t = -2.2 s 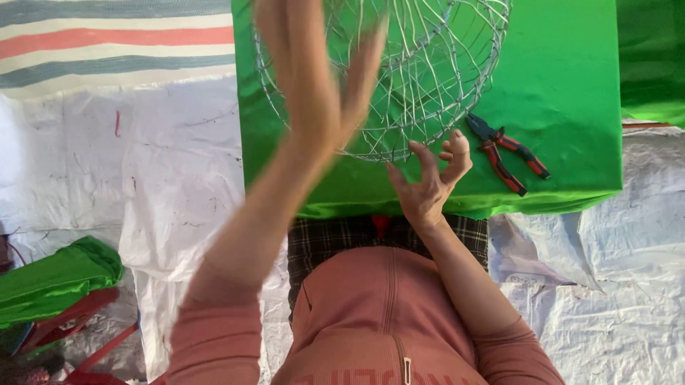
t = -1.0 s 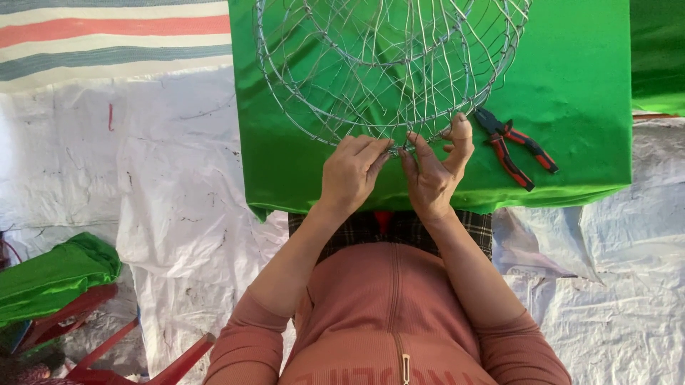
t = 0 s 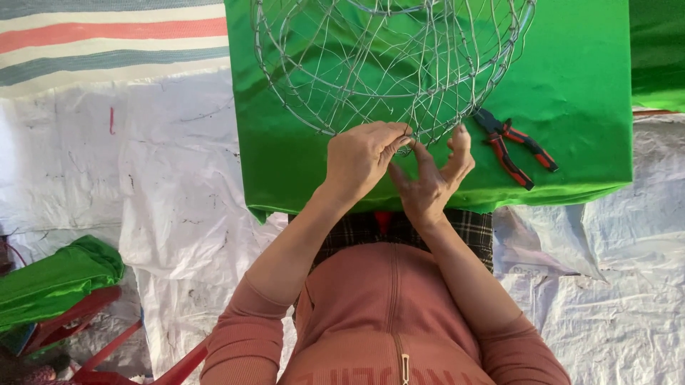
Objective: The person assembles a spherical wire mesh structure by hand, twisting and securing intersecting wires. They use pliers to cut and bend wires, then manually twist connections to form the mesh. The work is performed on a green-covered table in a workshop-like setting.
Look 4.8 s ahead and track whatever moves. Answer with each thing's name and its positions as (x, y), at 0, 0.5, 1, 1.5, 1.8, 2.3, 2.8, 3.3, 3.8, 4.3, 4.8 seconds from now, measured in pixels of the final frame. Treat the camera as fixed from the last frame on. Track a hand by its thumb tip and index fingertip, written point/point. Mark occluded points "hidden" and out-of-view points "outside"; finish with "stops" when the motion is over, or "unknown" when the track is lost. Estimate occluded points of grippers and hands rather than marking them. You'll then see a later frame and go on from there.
red and black pliers: (510, 142) (510, 142) (510, 142) (510, 142) (510, 142) (510, 142) (510, 142) (510, 142) (516, 136) (477, 205) (406, 196)
left hand: (408, 136)/(406, 133) (402, 142)/(405, 134) (385, 173)/(390, 164) (390, 153)/(398, 140) (389, 153)/(382, 114) (397, 148)/(372, 88) (394, 151)/(376, 92) (400, 149)/(372, 103) (376, 167)/(376, 141) (378, 141)/(387, 118) (387, 143)/(401, 120)
right hand: (390, 155)/(412, 142) (396, 152)/(406, 146) (395, 152)/(417, 153) (436, 159)/(435, 164) (427, 165)/(427, 164) (408, 150)/(430, 137) (412, 147)/(423, 139) (487, 145)/(502, 136) (507, 142)/(520, 142) (464, 248)/(460, 196) (407, 238)/(404, 206)

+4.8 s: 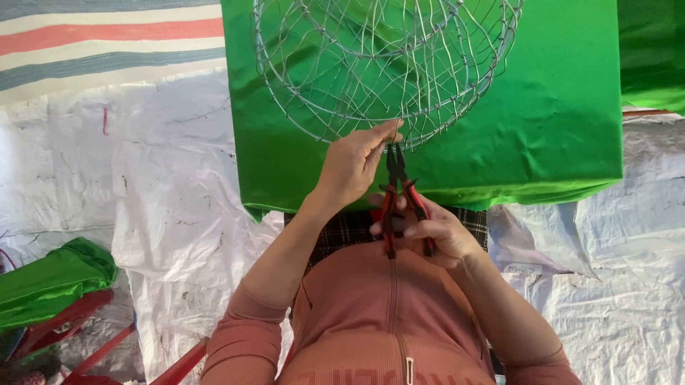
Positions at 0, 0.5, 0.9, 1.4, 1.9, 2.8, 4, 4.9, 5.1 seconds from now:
round wire mesh basket: (387, 51) (387, 55) (389, 55) (391, 51) (395, 51) (390, 47) (386, 42) (380, 32) (378, 35)
red and black pliers: (402, 197) (416, 197) (436, 179) (436, 174) (438, 173) (454, 203) (472, 201) (520, 111) (524, 118)
left hand: (383, 145)/(397, 123) (386, 150)/(401, 126) (390, 156)/(403, 128) (400, 162)/(407, 123) (397, 159)/(410, 129) (393, 150)/(411, 122) (395, 132)/(396, 114) (425, 115)/(387, 62) (427, 111)/(383, 53)
right hand: (404, 239)/(400, 208) (429, 240)/(422, 212) (451, 206)/(443, 184) (449, 197)/(443, 178) (456, 181)/(464, 191) (453, 231)/(449, 219) (445, 231)/(443, 206) (489, 129)/(521, 126) (475, 123)/(499, 111)

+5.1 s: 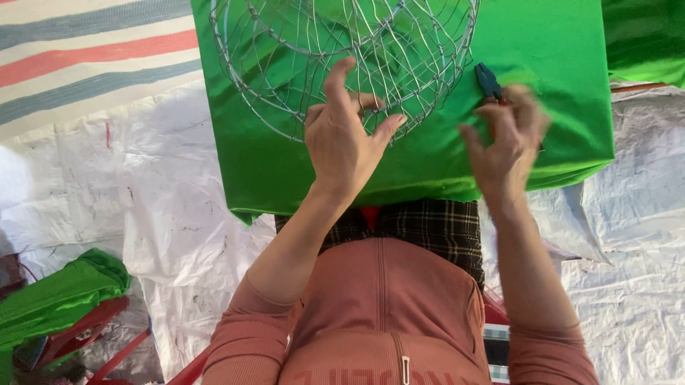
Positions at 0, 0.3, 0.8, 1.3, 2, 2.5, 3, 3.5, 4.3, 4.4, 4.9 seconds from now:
left hand: (403, 117)/(348, 65) (403, 112)/(346, 57) (410, 112)/(369, 71) (413, 108)/(381, 93) (377, 23)/(328, 42) (383, 29)/(335, 50) (340, 128)/(331, 114) (355, 144)/(348, 129) (378, 144)/(375, 136) (375, 146)/(372, 139) (374, 147)/(370, 143)
right hand: (460, 123)/(483, 110) (410, 130)/(424, 110) (402, 128)/(407, 119) (405, 122)/(410, 111) (391, 135)/(389, 123) (383, 130)/(385, 127) (390, 130)/(393, 130) (403, 134)/(400, 131) (431, 139)/(444, 128) (427, 135)/(447, 121) (408, 122)/(433, 111)

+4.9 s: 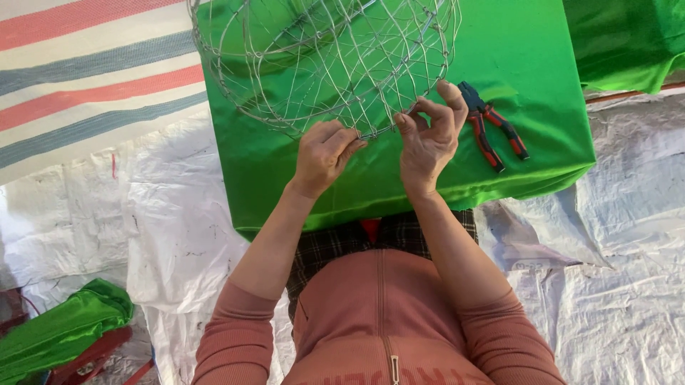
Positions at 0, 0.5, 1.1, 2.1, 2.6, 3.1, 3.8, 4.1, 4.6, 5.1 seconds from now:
round wire mesh basket: (325, 45) (325, 48) (329, 49) (331, 52) (331, 54) (323, 47) (325, 47) (326, 48) (328, 50) (348, 64)
left hand: (364, 140)/(361, 136) (363, 142)/(362, 137) (364, 147)/(362, 142) (368, 150)/(367, 146) (371, 148)/(369, 146) (365, 144)/(363, 141) (363, 145)/(362, 141) (365, 144)/(363, 141) (366, 150)/(363, 146) (373, 164)/(368, 161)
right hand: (394, 113)/(416, 102) (410, 114)/(419, 106) (422, 105)/(436, 94) (379, 117)/(410, 91) (386, 106)/(403, 93) (425, 118)/(430, 116) (411, 121)/(417, 116) (408, 124)/(412, 121) (426, 120)/(433, 110) (433, 132)/(439, 128)

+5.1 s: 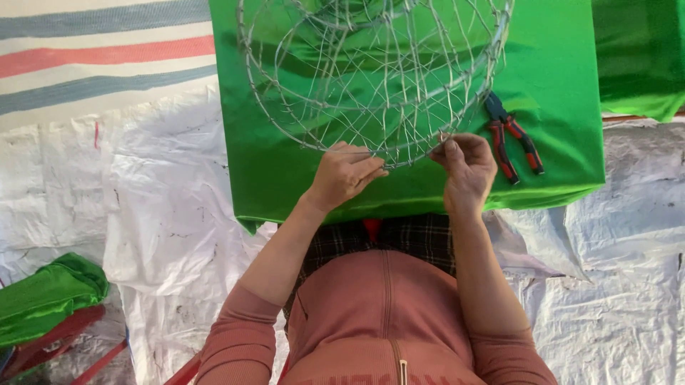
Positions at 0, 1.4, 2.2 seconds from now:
round wire mesh basket: (374, 62) (372, 66) (364, 50)
left hand: (388, 169)/(383, 166) (392, 173)/(387, 168) (385, 155)/(385, 150)
right hand: (450, 142)/(456, 138) (451, 160)/(460, 155) (392, 154)/(413, 135)

